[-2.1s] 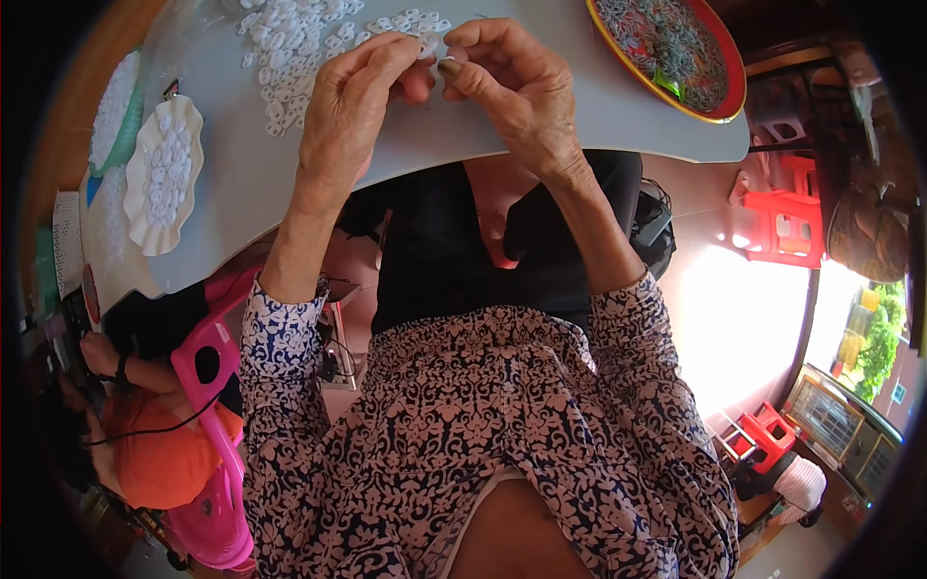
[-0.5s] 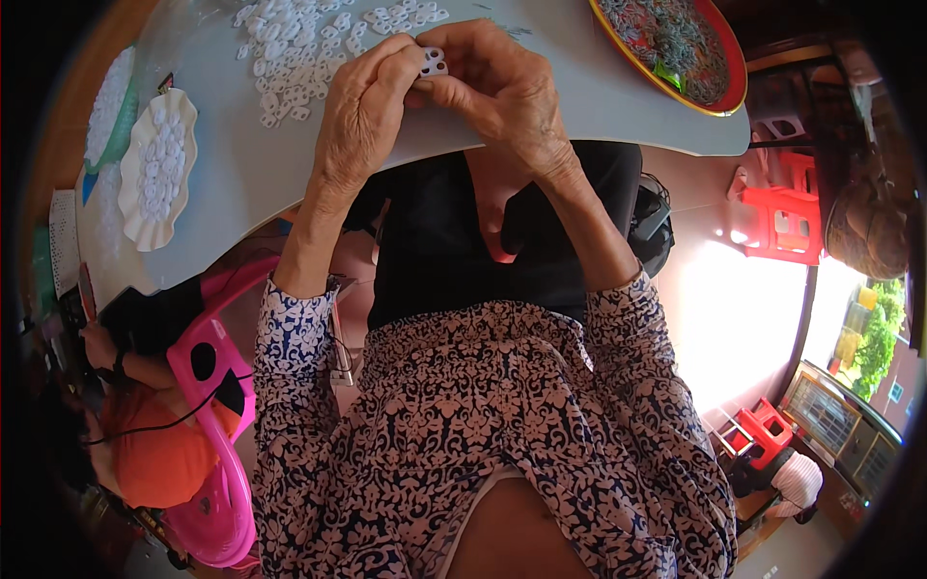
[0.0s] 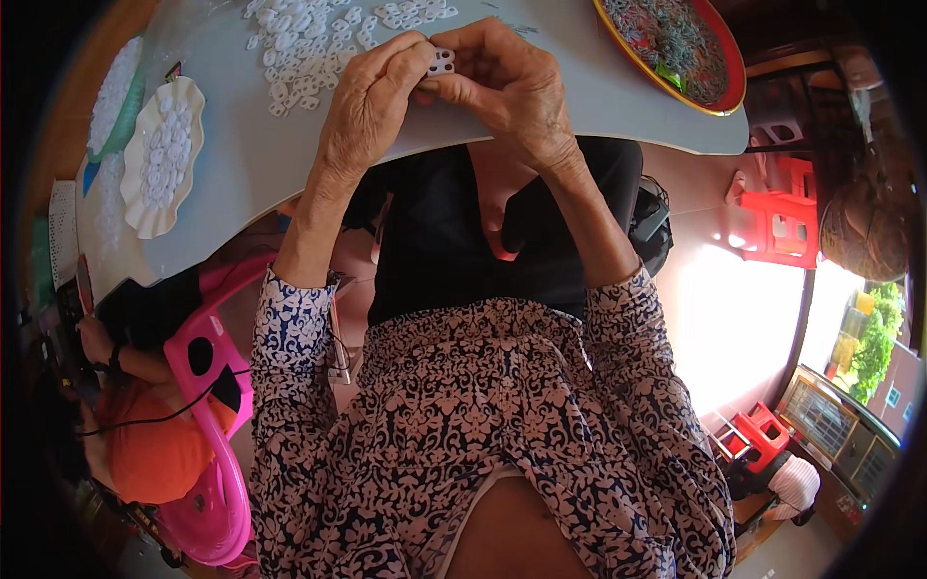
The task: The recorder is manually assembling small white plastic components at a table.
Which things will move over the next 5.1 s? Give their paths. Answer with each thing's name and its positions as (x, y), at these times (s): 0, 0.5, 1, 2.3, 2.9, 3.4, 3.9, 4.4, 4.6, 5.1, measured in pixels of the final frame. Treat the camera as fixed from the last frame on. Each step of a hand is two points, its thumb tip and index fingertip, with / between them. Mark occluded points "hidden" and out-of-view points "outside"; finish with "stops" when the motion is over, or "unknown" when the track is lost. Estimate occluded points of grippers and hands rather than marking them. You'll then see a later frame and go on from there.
left hand: (423, 48)/(430, 54) (429, 46)/(431, 64) (430, 50)/(430, 72) (462, 90)/(461, 92) (459, 98)/(458, 97) (466, 89)/(469, 96) (445, 80)/(456, 93) (424, 73)/(432, 85) (393, 71)/(408, 77) (394, 78)/(410, 88)
right hand: (428, 87)/(437, 53) (430, 77)/(445, 52) (435, 80)/(452, 62) outside outside outside outside outside outside (513, 7)/(506, 5)

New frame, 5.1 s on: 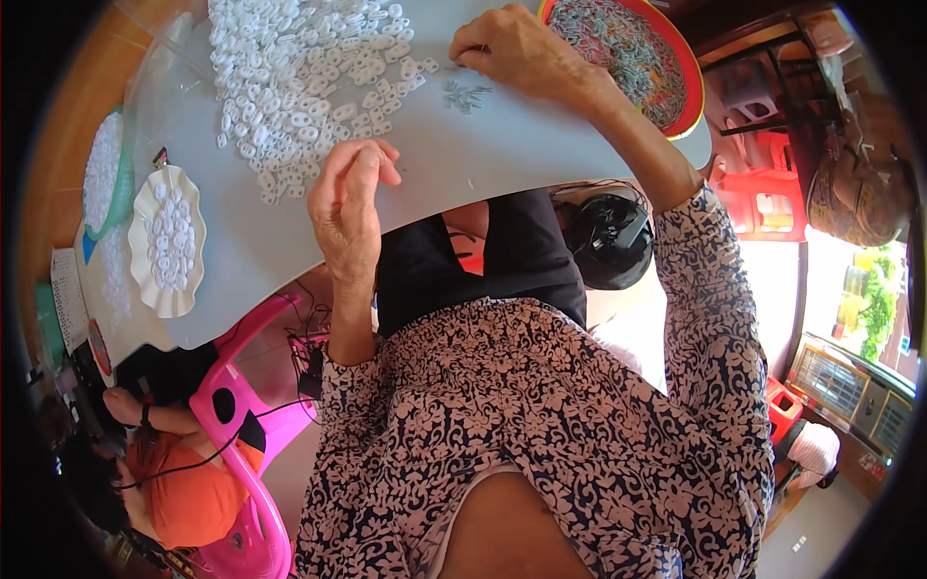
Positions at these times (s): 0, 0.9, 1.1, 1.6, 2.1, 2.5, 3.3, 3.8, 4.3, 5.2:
flat white plastic plate with holes: hidden hidden hidden hidden (414, 121) (417, 123) (426, 126) (431, 127) (433, 130) (430, 122)
left hand: (368, 151)/(384, 157) (339, 111)/(341, 103) (354, 101)/(354, 89) (370, 97)/(369, 92) (407, 121)/(418, 113) (412, 123)/(422, 120) (420, 130)/(431, 131) (430, 133)/(436, 138) (432, 132)/(438, 139) (352, 123)/(350, 103)
right hand: (466, 53)/(459, 51) (432, 113)/(424, 104) (420, 152)/(416, 150) (433, 128)/(427, 122) (439, 115)/(430, 94) (437, 121)/(432, 95) (439, 114)/(435, 111) stops

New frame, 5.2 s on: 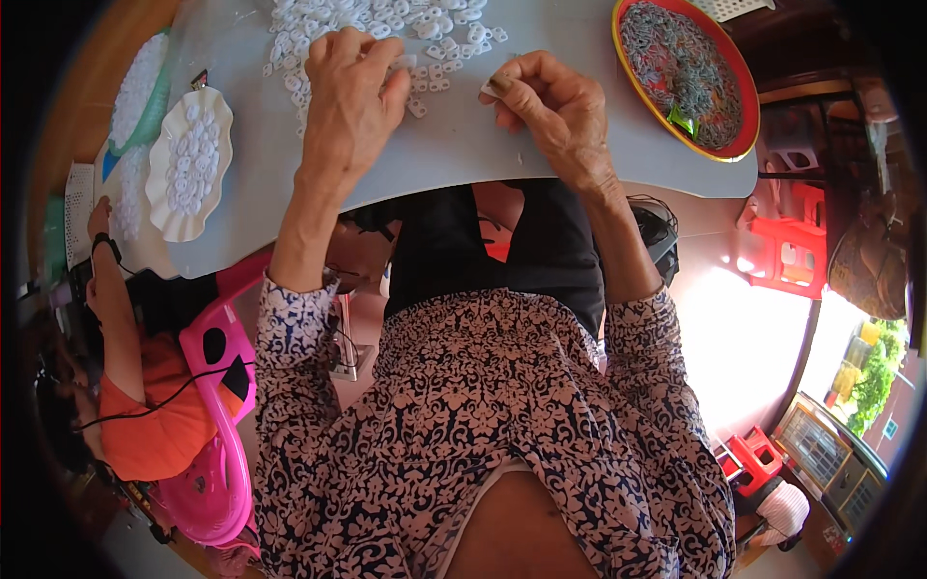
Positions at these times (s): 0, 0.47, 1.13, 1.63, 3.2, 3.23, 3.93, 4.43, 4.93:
flat white plastic plate with holes: (491, 90) (492, 91) (491, 87) (488, 83) (486, 85) (485, 85) (489, 98) (479, 97) (471, 106)
white oval plastic cap: hidden (412, 46) (471, 85) (456, 77) hidden hidden hidden hidden hidden
left hand: (409, 76)/(411, 55) (405, 58)/(409, 43) (458, 83)/(480, 76) (453, 87)/(457, 82) (480, 83)/(480, 80) (479, 85)/(479, 81) (480, 93)/(481, 96) (467, 88)/(470, 87) (457, 96)/(463, 103)
right hand: (500, 85)/(496, 86) (500, 82)/(493, 85) (503, 77)/(497, 74) (508, 78)/(500, 62) (496, 84)/(490, 78) (496, 85)/(490, 79) (512, 77)/(505, 74) (499, 87)/(495, 82) (497, 101)/(494, 89)

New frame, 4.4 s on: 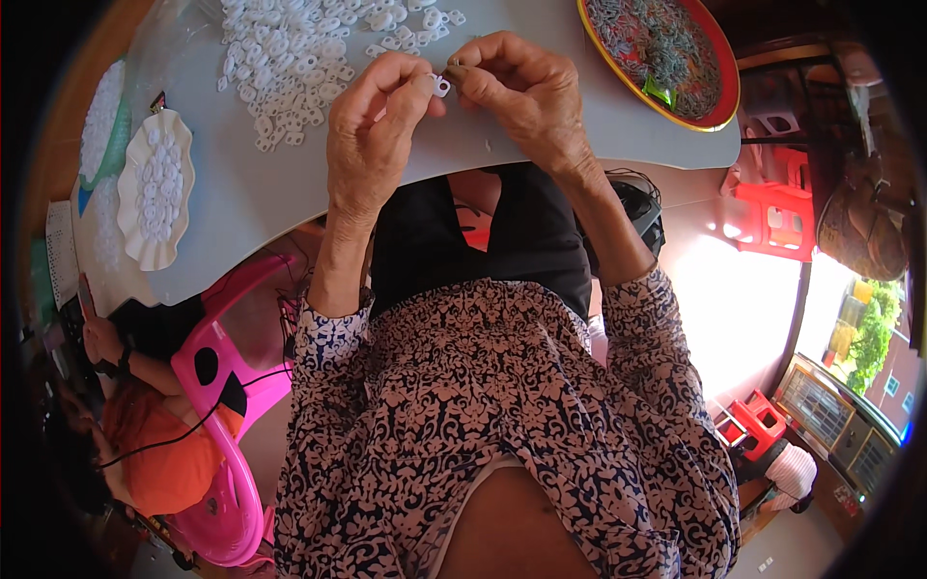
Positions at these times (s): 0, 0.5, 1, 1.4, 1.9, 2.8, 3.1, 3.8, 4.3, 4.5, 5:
flat white plastic plate with holes: (440, 87) (433, 97) (437, 99) (436, 98) (439, 101) (432, 96) (432, 90) (423, 92) (422, 80) (431, 86) (435, 88)
left hand: (426, 78)/(430, 77) (417, 88)/(424, 94) (419, 93)/(429, 99) (424, 89)/(429, 100) (426, 89)/(435, 101) (418, 85)/(433, 86) (412, 82)/(437, 84) (404, 79)/(431, 72) (423, 85)/(439, 77) (423, 85)/(434, 83) (430, 89)/(440, 89)
right hand: (461, 74)/(457, 69) (460, 89)/(455, 76) (460, 92)/(457, 84) (460, 94)/(457, 83) (454, 87)/(447, 76) (437, 82)/(437, 83) (455, 82)/(442, 81) (440, 88)/(426, 77) (445, 79)/(439, 80) (446, 75)/(437, 73) (433, 70)/(434, 74)

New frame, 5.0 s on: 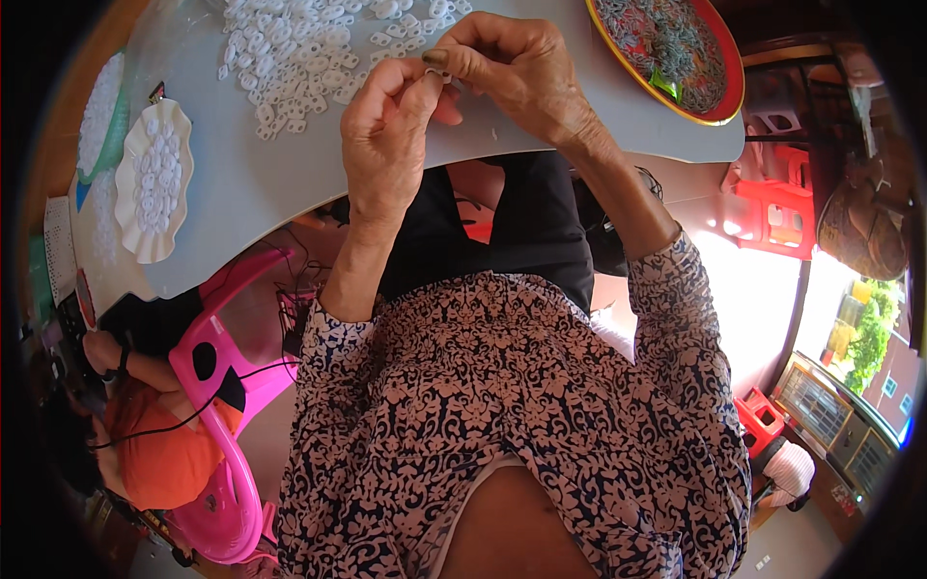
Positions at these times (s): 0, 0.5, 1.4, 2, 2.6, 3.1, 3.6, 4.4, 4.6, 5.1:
flat white plastic plate with holes: (439, 75) (446, 79) (441, 71) (442, 61) (454, 53) (466, 43) (463, 45) (448, 66) stops
white oval plastic cap: hidden hidden hidden hidden (397, 46) (442, 56) (428, 40) (435, 41) (442, 50) (445, 49)
left hand: (434, 76)/(444, 77) (440, 80)/(448, 81) (437, 78)/(443, 80) (324, 43)/(324, 26) (390, 45)/(401, 39) (434, 60)/(435, 48) (415, 42)/(434, 47) (420, 38)/(429, 58) (432, 49)/(431, 68) (429, 46)/(435, 62)
right hand: (437, 58)/(438, 62) (447, 60)/(442, 64) (450, 70)/(444, 70) (447, 65)/(441, 64) (462, 53)/(449, 52) (483, 36)/(459, 38) (473, 46)/(460, 34) (463, 70)/(452, 33) (459, 68)/(448, 36) (459, 67)/(447, 40)

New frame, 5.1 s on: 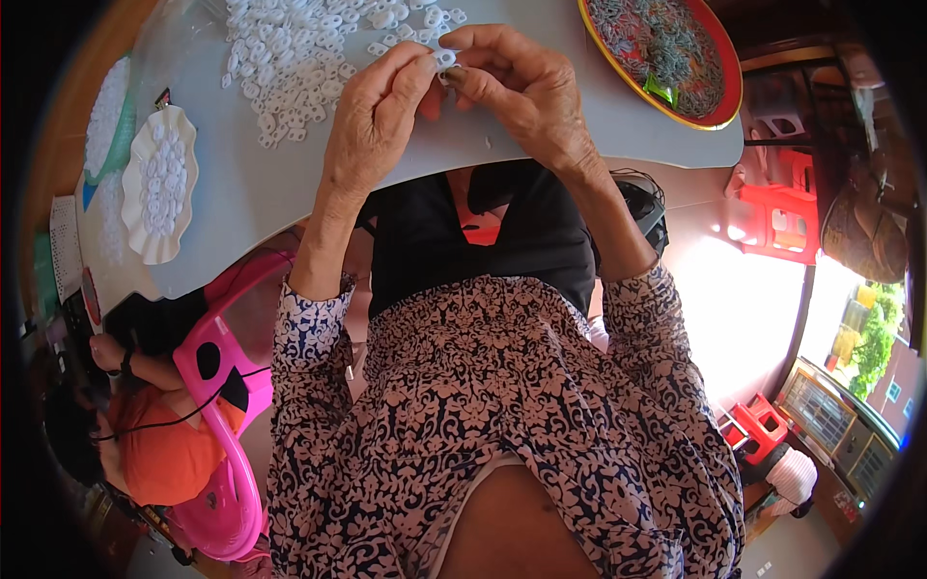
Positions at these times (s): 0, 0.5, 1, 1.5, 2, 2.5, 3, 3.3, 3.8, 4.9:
white oval plastic cap: (445, 58) (446, 60) (448, 62) (447, 65) (447, 70) (453, 74) (454, 83) (447, 81) hidden hidden
left hand: (428, 56)/(436, 71) (431, 56)/(434, 69) (434, 58)/(437, 71) (432, 58)/(432, 74) (430, 62)/(432, 78) (437, 65)/(430, 85) (439, 74)/(438, 93) (439, 88)/(437, 95) (414, 94)/(419, 102) (355, 60)/(397, 83)
right hand: (458, 76)/(447, 50) (455, 77)/(446, 52) (456, 78)/(447, 52) (439, 96)/(439, 58) (440, 94)/(440, 65) (444, 93)/(456, 78) (464, 80)/(453, 74) (456, 87)/(447, 79) outside (394, 47)/(382, 42)

